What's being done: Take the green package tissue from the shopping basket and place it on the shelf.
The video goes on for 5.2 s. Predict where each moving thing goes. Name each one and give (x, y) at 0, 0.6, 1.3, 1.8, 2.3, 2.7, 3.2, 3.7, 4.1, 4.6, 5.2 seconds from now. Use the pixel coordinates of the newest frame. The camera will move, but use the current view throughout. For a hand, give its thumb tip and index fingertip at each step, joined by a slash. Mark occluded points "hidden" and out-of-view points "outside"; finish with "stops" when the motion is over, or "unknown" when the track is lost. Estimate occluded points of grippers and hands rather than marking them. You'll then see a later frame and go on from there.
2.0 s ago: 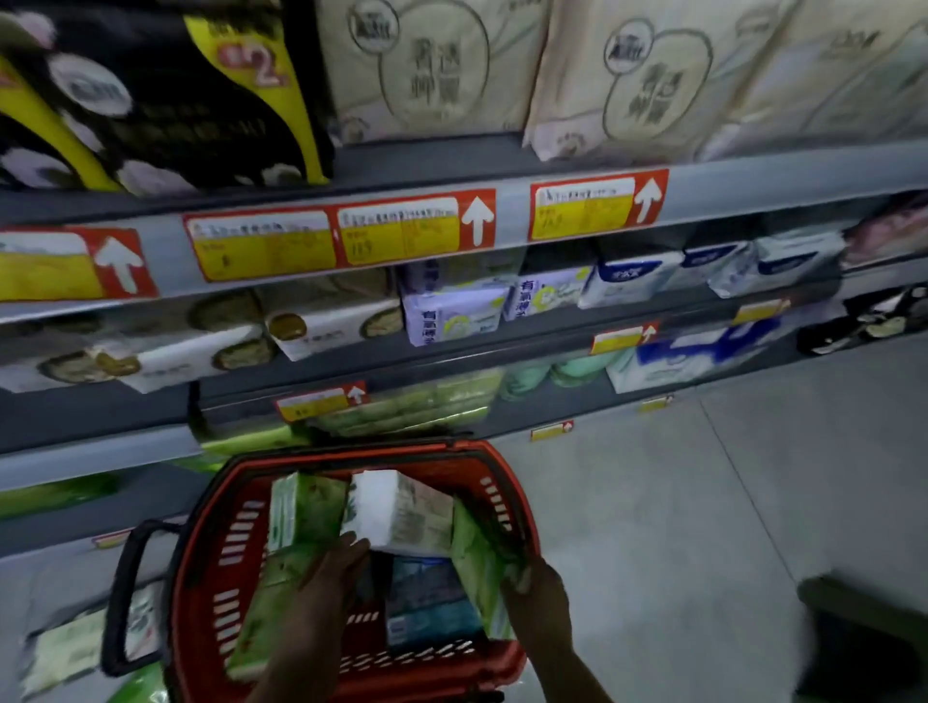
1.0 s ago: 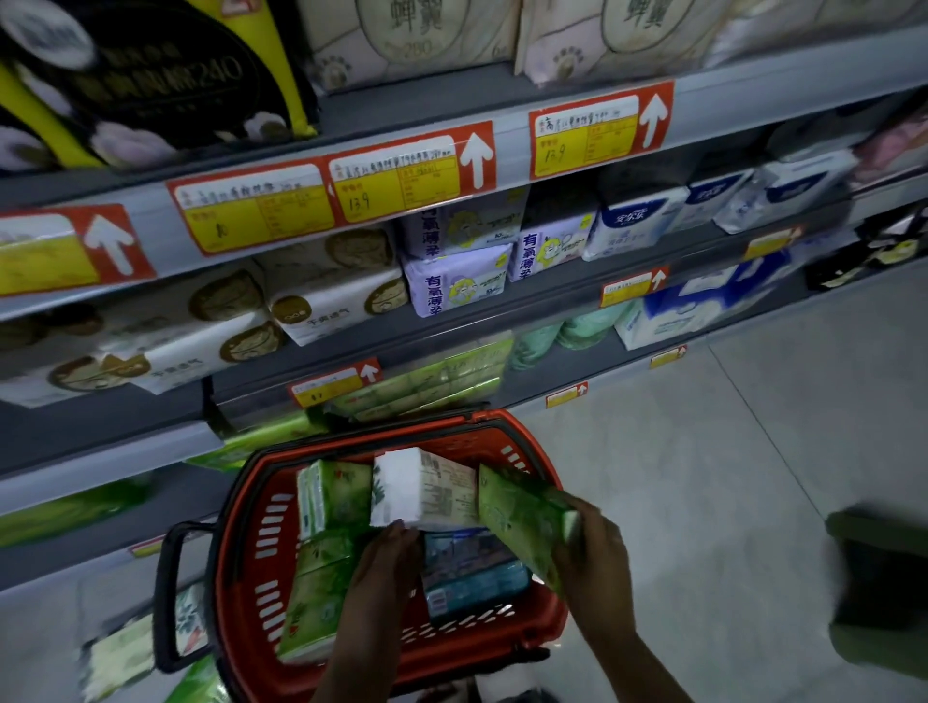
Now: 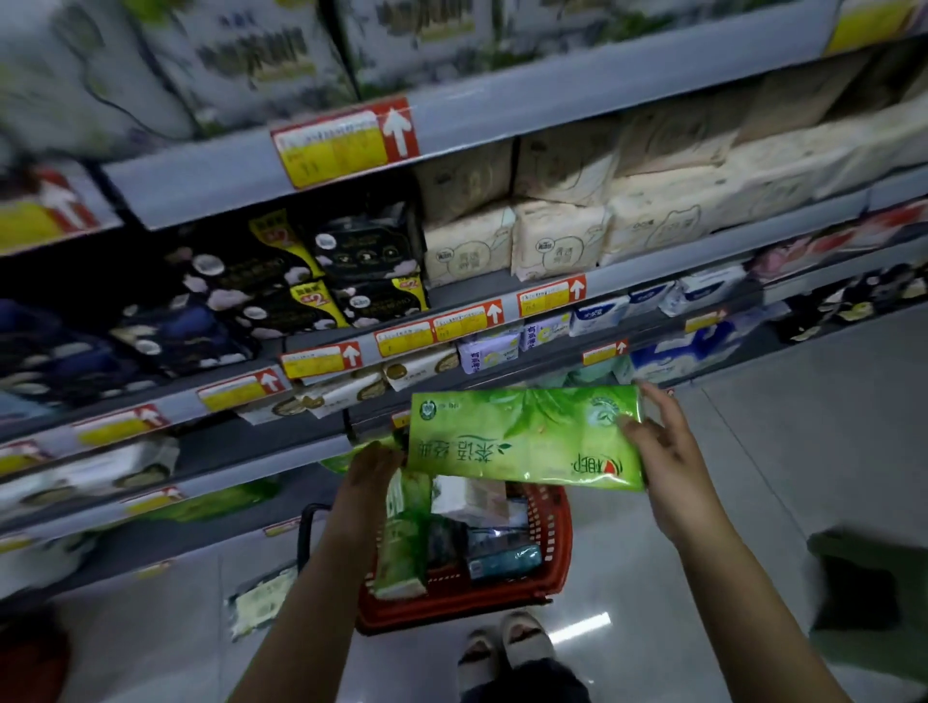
green tea-leaf tissue pack: (525, 436) (510, 297) (540, 90) outside hidden hidden hidden hidden hidden hidden hidden
left hand: (396, 453)/(397, 441) (281, 268)/(317, 268) unknown
right hand: (616, 417)/(627, 380) (732, 237)/(728, 179) outside outside unknown

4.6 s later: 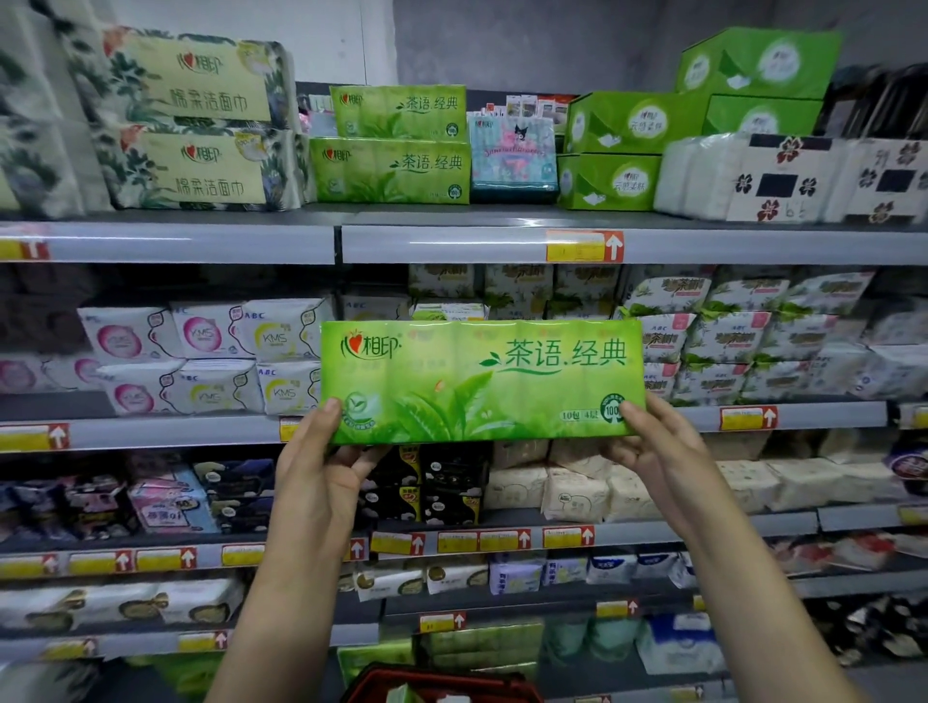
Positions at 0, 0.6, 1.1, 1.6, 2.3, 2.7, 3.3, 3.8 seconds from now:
green tea-leaf tissue pack: (483, 381) (451, 366) (409, 231) (427, 118) (411, 118) (401, 135) (395, 156) (393, 167)
left hand: (335, 402)/(346, 392) (297, 400)/(305, 377) (253, 259)/(272, 251) (294, 162)/(291, 152) (308, 141)/(301, 128) (303, 144)/(311, 144) (315, 173)/(311, 155) (328, 183)/(317, 173)
right hand: (633, 424)/(616, 385) (607, 424)/(612, 364) (563, 278)/(569, 257) (544, 129)/(562, 121) (494, 142)/(501, 125) (479, 164)/(484, 148) (465, 181)/(474, 163) (468, 184)/(470, 173)

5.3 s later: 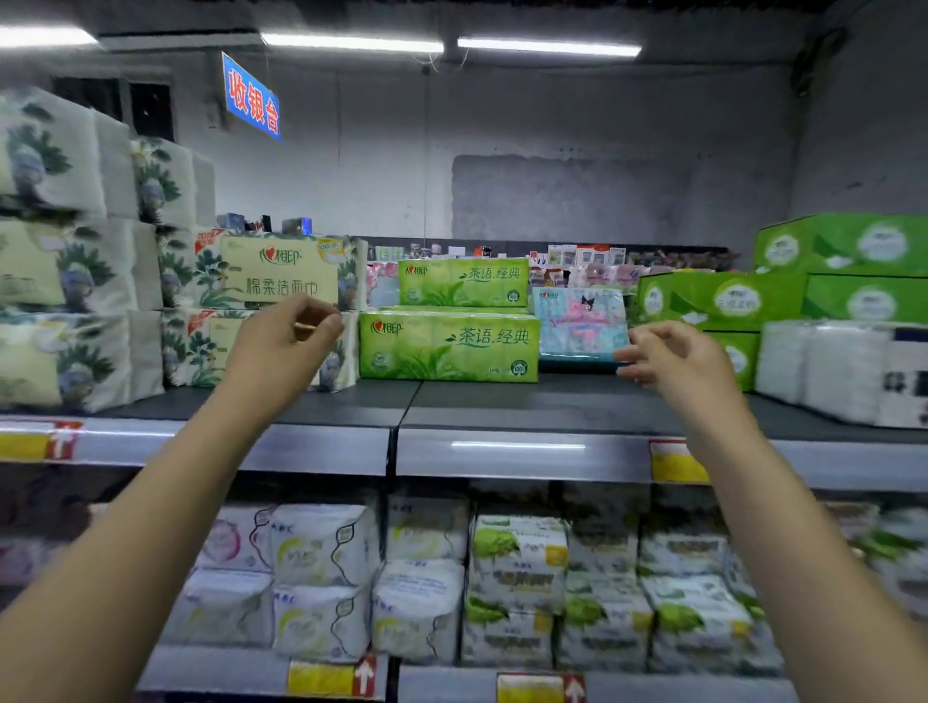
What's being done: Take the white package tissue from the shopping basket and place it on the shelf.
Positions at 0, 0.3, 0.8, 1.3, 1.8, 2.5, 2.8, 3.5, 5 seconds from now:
left hand: (337, 308)/(338, 311) (348, 372)/(352, 389) (346, 462)/(356, 478) (318, 584)/(342, 579) (341, 656)/(366, 644) outside outside outside outside
right hand: (635, 327)/(626, 334) (672, 396)/(662, 409) (695, 484)/(685, 500) (706, 657)/(690, 653) outside outside outside outside outside

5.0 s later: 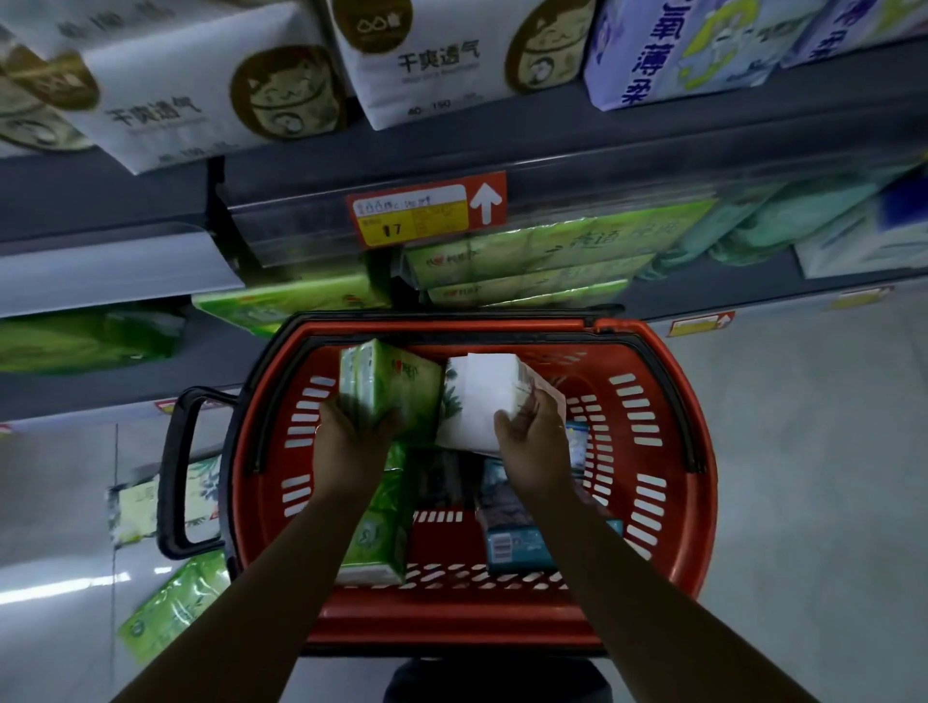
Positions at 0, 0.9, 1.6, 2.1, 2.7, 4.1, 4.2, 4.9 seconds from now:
green tea-leaf tissue pack: (389, 390) (194, 438) hidden hidden hidden hidden hidden hidden
white tissue pack with leaf print: (496, 401) (494, 431) outside outside hidden hidden hidden hidden
left hand: (400, 412)/(365, 416) (4, 547)/(6, 495) unknown
right hand: (497, 413)/(524, 402) (517, 418)/(556, 396) unknown

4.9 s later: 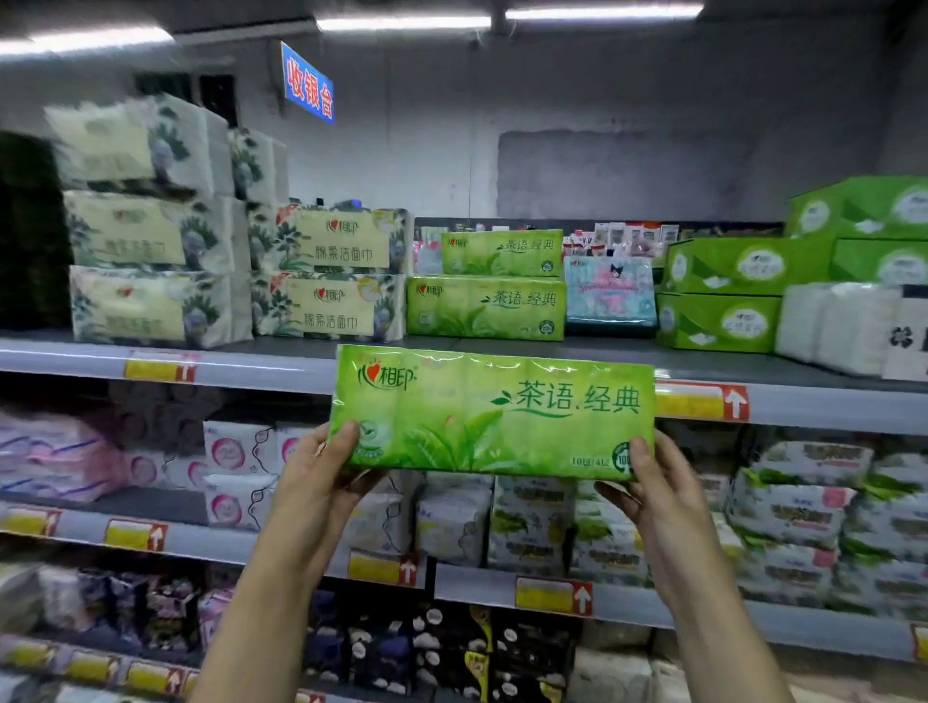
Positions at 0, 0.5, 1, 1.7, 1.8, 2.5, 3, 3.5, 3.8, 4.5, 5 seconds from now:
green tea-leaf tissue pack: (493, 413) (468, 301) (491, 262) (486, 287) (486, 290) (482, 309) stops
left hand: (358, 431)/(365, 418) (350, 309)/(356, 313) (409, 277)/(399, 285) (414, 289)/(395, 284) (415, 291)/(397, 283) (411, 306)/(386, 273) (408, 309)/(400, 279) (399, 284)/(384, 251) (378, 253)/(375, 237) (345, 308)/(344, 300) (377, 434)/(378, 422)
right hand: (638, 441)/(634, 415) (580, 315)/(594, 297) (573, 261)/(595, 247) (557, 298)/(559, 287) (555, 304)/(561, 292) (549, 322)/(554, 319) (548, 320)/(559, 312) (565, 293)/(590, 282) (582, 258)/(578, 263) (553, 310)/(544, 312) (601, 422)/(587, 426)

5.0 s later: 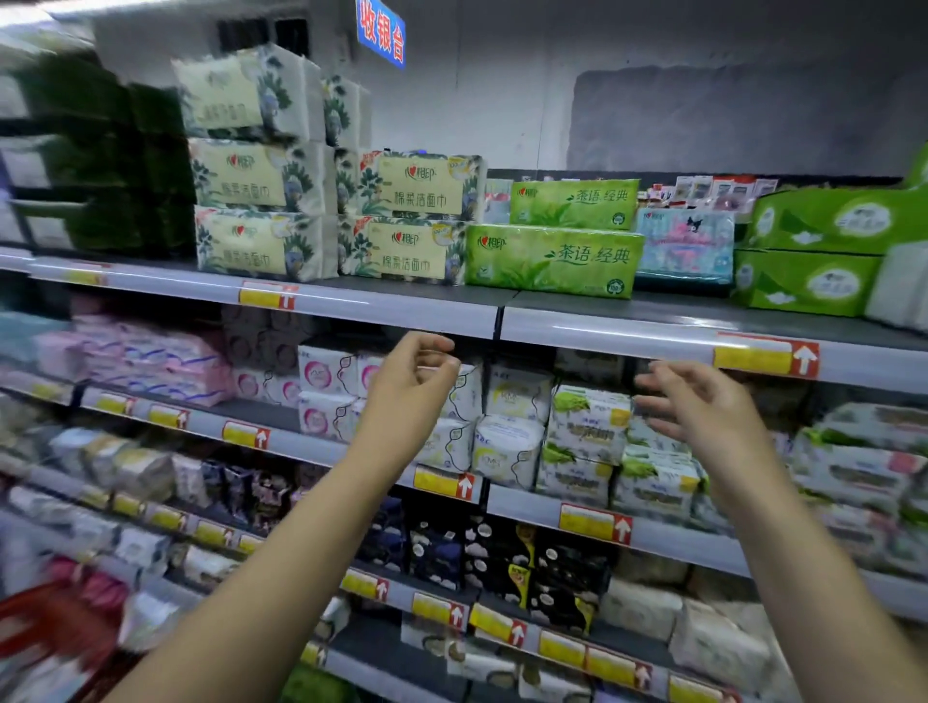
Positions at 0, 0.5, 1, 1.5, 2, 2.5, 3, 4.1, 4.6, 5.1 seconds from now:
left hand: (453, 355)/(454, 345) (436, 397)/(437, 387) (433, 466)/(436, 455) (473, 585)/(478, 584) (491, 683)/(496, 683) outside outside outside outside outside
right hand: (658, 361)/(645, 364) (646, 408)/(631, 409) (616, 498)/(604, 499) (631, 641)/(619, 636) outside outside outside outside outside outside

